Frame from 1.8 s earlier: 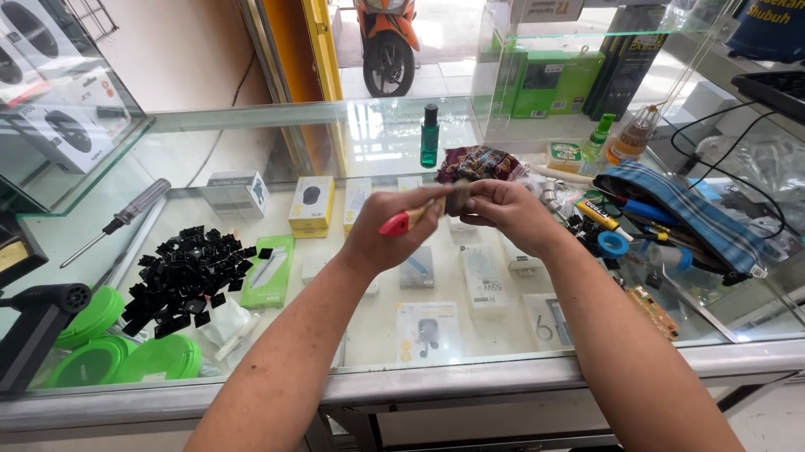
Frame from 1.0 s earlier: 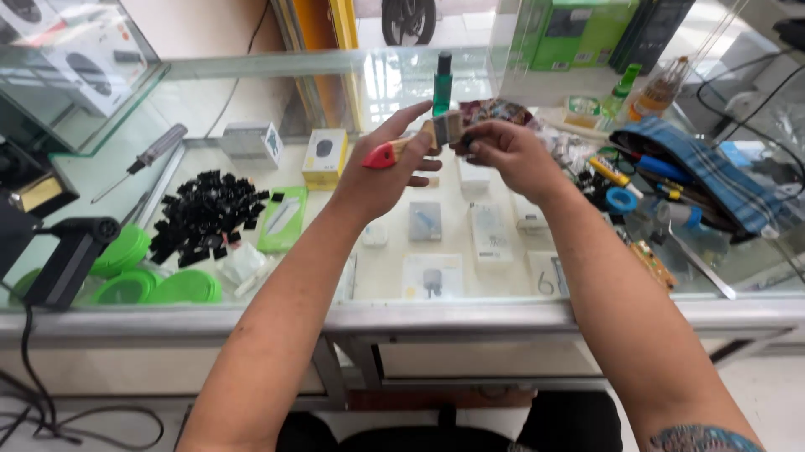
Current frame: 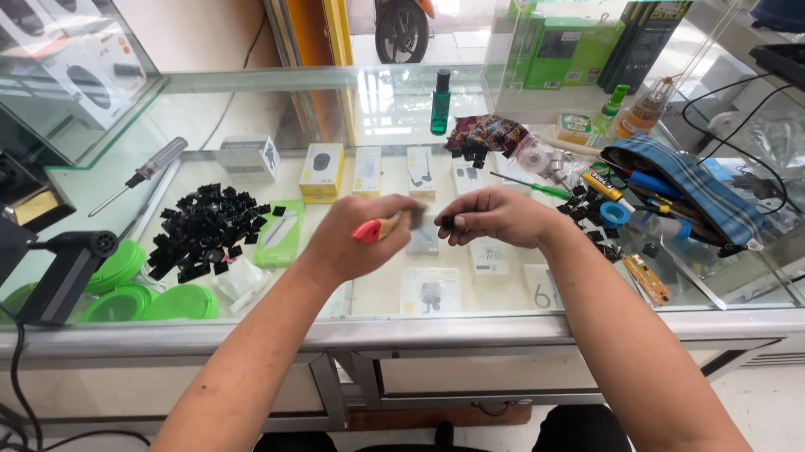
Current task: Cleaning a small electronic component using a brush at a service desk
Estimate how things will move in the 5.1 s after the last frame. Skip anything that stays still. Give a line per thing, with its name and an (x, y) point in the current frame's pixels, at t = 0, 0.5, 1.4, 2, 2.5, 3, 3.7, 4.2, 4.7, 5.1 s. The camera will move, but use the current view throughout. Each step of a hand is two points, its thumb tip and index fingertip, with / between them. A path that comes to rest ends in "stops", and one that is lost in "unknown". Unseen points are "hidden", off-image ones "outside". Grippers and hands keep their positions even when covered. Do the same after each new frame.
wooden paintbrush with red tip: (390, 225) (414, 188) (404, 187) (404, 192) (393, 166) (404, 173) (363, 187) (374, 176) stops
small black keycap: (448, 223) (463, 194) (456, 197) (469, 195) (469, 167) hidden hidden hidden hidden hidden
left hand: (407, 222)/(422, 205) (430, 185)/(448, 168) (416, 185)/(434, 166) (413, 182)/(428, 169) (403, 169)/(413, 142) (410, 178)/(415, 160) (388, 172)/(390, 142) (387, 175)/(392, 149) (393, 179)/(399, 156) (389, 180)/(394, 157)
right hand: (457, 218)/(442, 214) (466, 193)/(454, 189) (460, 209)/(462, 158) (460, 210)/(469, 143) (466, 179)/(474, 138) (235, 202)/(231, 201) (333, 194)/(325, 145) (611, 231)/(605, 230) (608, 220)/(605, 214) (594, 216)/(598, 209)

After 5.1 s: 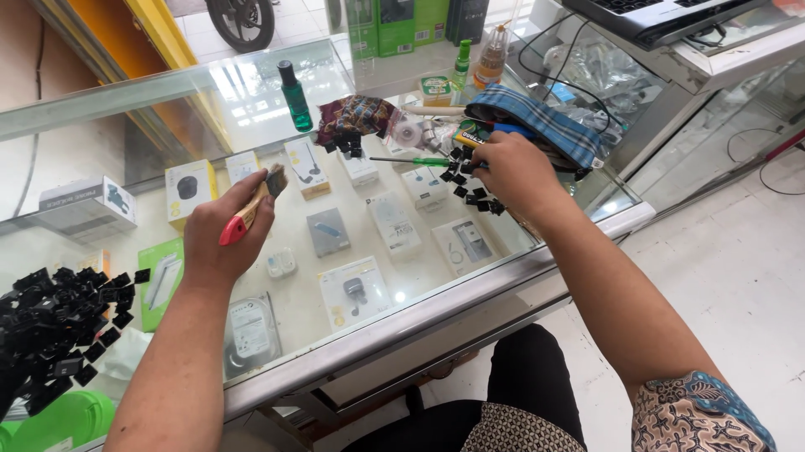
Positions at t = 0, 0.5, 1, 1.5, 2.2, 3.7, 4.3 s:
wooden paintbrush with red tip: (254, 205) (245, 201) (276, 219) (274, 217) (291, 222) (289, 227) (284, 222)
small black keycap: (482, 164) (351, 149) (343, 176) (346, 169) (356, 182) (345, 170) (348, 155)
left hand: (265, 201)/(262, 174) (262, 193)/(259, 160) (289, 207)/(292, 181) (286, 205)/(295, 177) (300, 211)/(313, 184) (303, 209)/(312, 191) (295, 205)/(304, 184)
right hand: (476, 173)/(477, 166) (357, 163)/(356, 133) (336, 190)/(323, 171) (346, 174)/(334, 166) (354, 181)/(342, 173) (346, 164)/(324, 159) (349, 148)/(339, 136)

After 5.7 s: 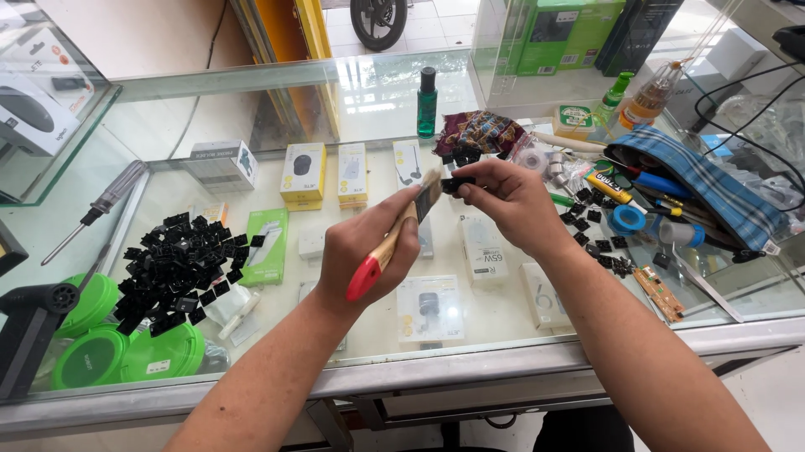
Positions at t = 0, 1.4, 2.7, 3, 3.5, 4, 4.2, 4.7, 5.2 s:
wooden paintbrush with red tip: (399, 232) (418, 234) (407, 232) (406, 228) (405, 236) (403, 239) (400, 233) (402, 239) (385, 216)
left hand: (411, 219)/(423, 195) (431, 226)/(441, 197) (416, 220)/(428, 192) (416, 219)/(424, 189) (417, 224)/(434, 202) (418, 225)/(434, 207) (413, 219)/(430, 195) (418, 222)/(436, 200) (398, 210)/(410, 179)
right hand: (461, 191)/(459, 169) (465, 189)/(481, 158) (455, 195)/(450, 172) (453, 200)/(447, 167) (459, 198)/(454, 170) (461, 203)/(455, 175) stops

